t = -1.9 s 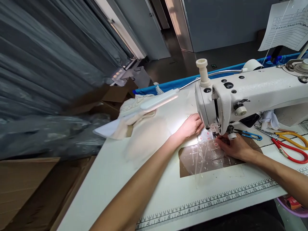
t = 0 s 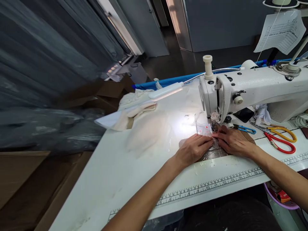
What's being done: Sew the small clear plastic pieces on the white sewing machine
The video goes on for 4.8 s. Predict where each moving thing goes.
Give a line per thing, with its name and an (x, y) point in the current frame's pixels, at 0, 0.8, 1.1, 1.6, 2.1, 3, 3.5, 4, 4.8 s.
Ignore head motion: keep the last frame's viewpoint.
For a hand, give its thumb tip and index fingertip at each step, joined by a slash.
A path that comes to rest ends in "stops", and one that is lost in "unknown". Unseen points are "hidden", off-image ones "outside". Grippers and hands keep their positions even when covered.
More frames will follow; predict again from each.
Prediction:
small translucent plastic piece: (209, 141) (208, 140) (209, 139) (210, 140) (210, 140) (208, 141) (209, 140) (208, 134) (208, 134)
left hand: (210, 142)/(215, 145) (210, 143)/(211, 145) (209, 143)/(211, 143) (210, 142)/(210, 144) (210, 143)/(212, 143) (207, 138)/(207, 139) (208, 140)/(210, 135) (210, 136)/(211, 131) (210, 136)/(211, 131)
right hand: (217, 139)/(211, 136) (216, 140)/(208, 135) (217, 140)/(210, 135) (220, 140)/(211, 138) (220, 139)/(212, 138) (221, 145)/(211, 146) (221, 146)/(211, 146) (219, 142)/(211, 141) (218, 141)/(211, 140)

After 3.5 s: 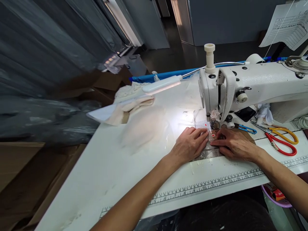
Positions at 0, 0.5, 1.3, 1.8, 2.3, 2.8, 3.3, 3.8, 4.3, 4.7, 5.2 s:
small translucent plastic piece: (207, 139) (207, 132) stops
left hand: (207, 139)/(209, 134) (209, 135)/(210, 129) (209, 135)/(210, 129) (209, 135)/(209, 128) (210, 134)/(210, 128) (207, 133)/(209, 127) (208, 142)/(210, 143) (209, 146)/(209, 146) (209, 150)/(212, 145) stops
right hand: (220, 146)/(210, 145) (218, 141)/(210, 139) stops

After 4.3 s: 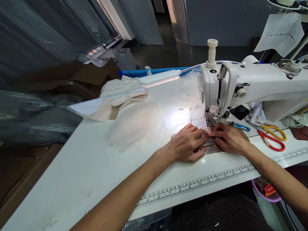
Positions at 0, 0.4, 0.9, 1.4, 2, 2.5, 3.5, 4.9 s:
small translucent plastic piece: (204, 130) (204, 130) (204, 129) (203, 127) (201, 121) (200, 120) (199, 120) (197, 115)
left hand: (205, 147)/(208, 142) (204, 147)/(206, 142) (205, 146)/(205, 141) (206, 143)/(206, 136) (207, 139)/(206, 132) (207, 139)/(205, 127) (203, 129)/(203, 118) (198, 105)/(195, 108)
right hand: (215, 136)/(207, 136) (215, 137)/(207, 136) (215, 137)/(207, 134) (215, 134)/(207, 130) (213, 133)/(208, 130) (218, 124)/(216, 131) (221, 127)/(218, 127) (219, 130)/(212, 128)

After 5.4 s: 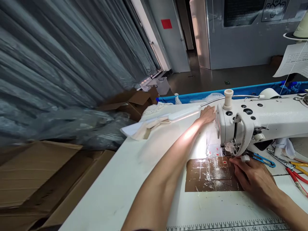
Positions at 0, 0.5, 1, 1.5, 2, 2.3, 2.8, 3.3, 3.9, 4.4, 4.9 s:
small translucent plastic piece: hidden hidden hidden (165, 150) (199, 177) (209, 184) (208, 173) (225, 209) (218, 174) (224, 175) (223, 178)
right hand: (238, 164)/(228, 159) (234, 173)/(223, 168) (232, 180)/(222, 177) (230, 180)/(221, 177) (229, 179)/(220, 177) (230, 176)/(221, 174) (222, 197)/(212, 191) (226, 208)/(210, 177) (237, 160)/(233, 157) (240, 161)/(231, 160) (226, 177)/(223, 170)

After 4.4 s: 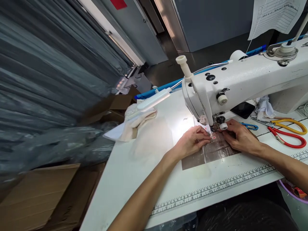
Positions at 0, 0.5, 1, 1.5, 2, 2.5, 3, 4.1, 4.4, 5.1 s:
small translucent plastic piece: (212, 148) (211, 151) (208, 150) (202, 143) (207, 143) (207, 145) (210, 148) stops
left hand: (210, 140)/(212, 140) (211, 144)/(209, 147) (203, 136)/(203, 140) (206, 122)/(203, 117) (207, 147)/(208, 149) (204, 144)/(206, 144) (210, 153)/(212, 152) stops
right hand: (224, 132)/(217, 133) (213, 149)/(211, 144) (214, 145)/(217, 151) (215, 141)/(210, 138) (219, 140)/(209, 140) (222, 144)/(217, 150) (222, 141)/(213, 145) (221, 142)/(211, 142) (221, 142)/(211, 142) (223, 146)/(212, 148)

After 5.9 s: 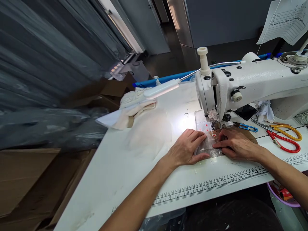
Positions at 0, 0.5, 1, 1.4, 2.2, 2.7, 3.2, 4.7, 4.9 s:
small translucent plastic piece: (208, 145) (208, 145) (210, 143) (209, 132) (208, 134) (208, 134) (207, 134) (208, 131) (208, 130)
left hand: (210, 157)/(209, 138) (208, 150)/(208, 139) (212, 146)/(211, 134) (211, 136)/(212, 127) (208, 135)/(211, 126) (209, 135)/(212, 126) (210, 146)/(211, 143) (208, 147)/(213, 142) (208, 145)/(213, 138)
right hand: (221, 147)/(211, 148) (221, 147)/(211, 148) (221, 147)/(211, 148) (221, 141)/(211, 140) (220, 140)/(211, 139) (220, 139)/(211, 138) (221, 139)/(212, 138) (220, 139)/(210, 135) (220, 136)/(212, 131)

